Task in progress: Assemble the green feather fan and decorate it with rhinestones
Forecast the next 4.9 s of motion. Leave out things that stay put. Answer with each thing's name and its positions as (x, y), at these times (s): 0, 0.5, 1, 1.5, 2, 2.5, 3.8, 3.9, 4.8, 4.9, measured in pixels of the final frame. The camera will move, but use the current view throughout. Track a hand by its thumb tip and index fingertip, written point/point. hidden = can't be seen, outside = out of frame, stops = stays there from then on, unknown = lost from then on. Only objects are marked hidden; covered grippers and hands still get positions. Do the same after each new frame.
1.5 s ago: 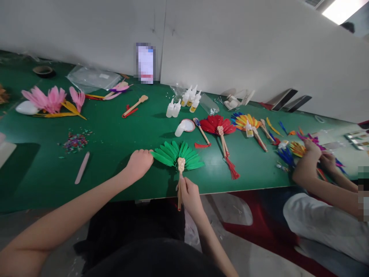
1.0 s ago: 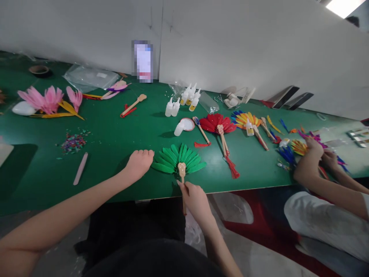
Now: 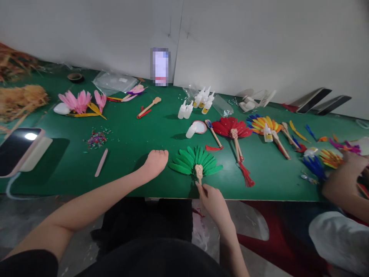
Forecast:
green feather fan with wooden handle: (198, 166) (199, 164) (199, 166) (199, 166) (168, 161) (162, 157) stops
pink stick tool: (101, 163) (101, 163) (101, 163) (101, 163) (101, 163) (101, 163) (101, 163) (101, 163) (112, 171) (112, 171)
left hand: (169, 160)/(166, 156) (167, 155)/(160, 160) (170, 159)/(166, 158) (156, 144)/(148, 153) (108, 140)/(103, 149) (100, 136)/(97, 146) (96, 132)/(84, 141) (90, 133)/(81, 142) (112, 164)/(106, 171) (104, 158)/(108, 165)
right hand: (197, 184)/(200, 198) (198, 183)/(200, 195) (199, 183)/(200, 195) (198, 183)/(200, 196) (168, 182)/(173, 196) (161, 173)/(163, 185) (160, 176)/(165, 186) stops

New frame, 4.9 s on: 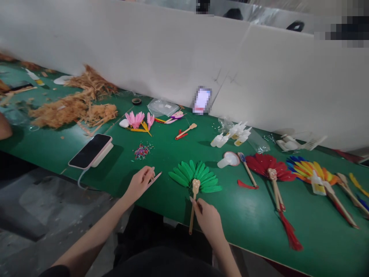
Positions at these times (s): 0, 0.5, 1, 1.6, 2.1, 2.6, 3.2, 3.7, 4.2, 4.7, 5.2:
left hand: (154, 170)/(153, 176) (155, 153)/(164, 155) (132, 154)/(130, 149) (132, 138)/(130, 135) (136, 131)/(135, 126) (149, 128)/(149, 126) (147, 129)/(149, 129) (134, 137)/(142, 137) (176, 156)/(176, 155) (201, 159)/(200, 156) (200, 162)/(201, 159)
right hand: (193, 200)/(196, 212) (192, 200)/(196, 212) (193, 200)/(196, 213) (193, 201)/(196, 213) (193, 201)/(196, 213) (193, 201)/(196, 213) (193, 201)/(196, 213) (201, 186)/(196, 191) (206, 187)/(207, 176) (207, 164)/(206, 161) (205, 161)/(207, 158)

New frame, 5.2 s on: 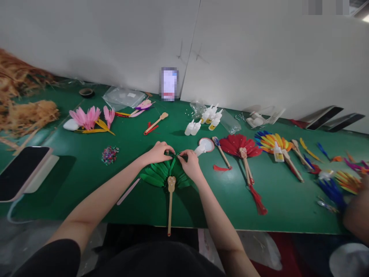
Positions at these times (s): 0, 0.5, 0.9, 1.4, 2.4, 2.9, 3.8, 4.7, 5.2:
left hand: (172, 159)/(174, 154) (176, 160)/(174, 161) (177, 160)/(172, 160) (174, 157)/(169, 157) (171, 162)/(174, 159) (175, 163)/(176, 160) (177, 208)/(168, 214) (166, 210)/(161, 220) (120, 197)/(122, 213)

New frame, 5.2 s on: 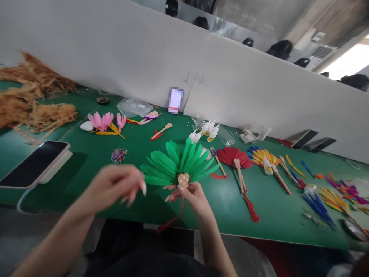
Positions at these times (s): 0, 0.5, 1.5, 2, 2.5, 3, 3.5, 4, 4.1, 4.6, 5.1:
green feather fan with wooden handle: (183, 172) (180, 178) (184, 180) (184, 179) (187, 177) (189, 175) (189, 175) (190, 175) stops
left hand: (147, 175)/(146, 190) (181, 143)/(173, 154) (177, 151)/(178, 154) (179, 139)/(179, 151) (177, 152)/(174, 154) (172, 155)/(175, 151) (174, 162)/(179, 140) (177, 169)/(186, 141) (177, 169)/(187, 142) (177, 165)/(186, 143) (179, 171)/(188, 146)
right hand: (177, 187)/(170, 195) (179, 193)/(178, 200) (183, 196)/(182, 201) (182, 194)/(180, 202) (184, 190)/(182, 196) (187, 190)/(185, 192) (186, 190)/(185, 192) (186, 191)/(184, 195) (186, 191)/(184, 195) (188, 191)/(185, 196) (188, 193)/(182, 198)

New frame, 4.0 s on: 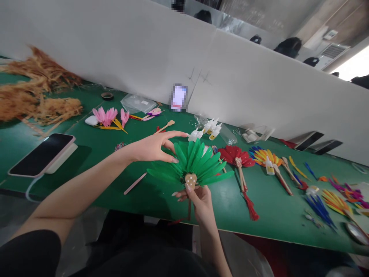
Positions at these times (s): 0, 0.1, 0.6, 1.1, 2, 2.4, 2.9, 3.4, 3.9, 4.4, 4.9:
green feather fan with wooden handle: (191, 170) (191, 170) (191, 171) (191, 172) (192, 173) (193, 173) (193, 174) (194, 176) (195, 176) (195, 179) (199, 190)
left hand: (178, 162)/(188, 137) (178, 163)/(189, 137) (178, 159)/(188, 138) (180, 165)/(190, 141) (178, 158)/(172, 154) (178, 163)/(176, 155) (184, 169)/(180, 165) (183, 171)/(183, 169) (185, 166)/(184, 169) (186, 175)/(184, 173) (184, 174)/(180, 173)
right hand: (186, 185)/(184, 189) (186, 185)/(185, 189) (188, 185)/(185, 190) (188, 187)/(183, 191) (188, 188)/(184, 193) (188, 189)/(184, 191) (188, 189)/(184, 192) (189, 191)/(184, 195) (190, 191)/(185, 196) (189, 195)/(183, 204) (193, 207)/(186, 214)

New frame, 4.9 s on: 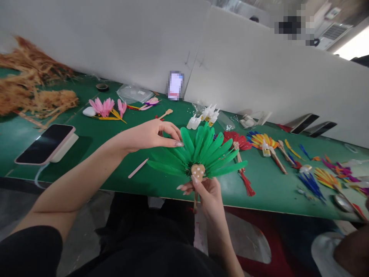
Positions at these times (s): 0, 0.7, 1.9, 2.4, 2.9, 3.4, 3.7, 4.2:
left hand: (182, 146)/(179, 147) (182, 145)/(177, 148) (185, 150)/(180, 150) (188, 149)/(182, 151) (186, 133)/(182, 134) (184, 137)/(183, 128) (183, 140)/(184, 132) (189, 140)/(189, 141)

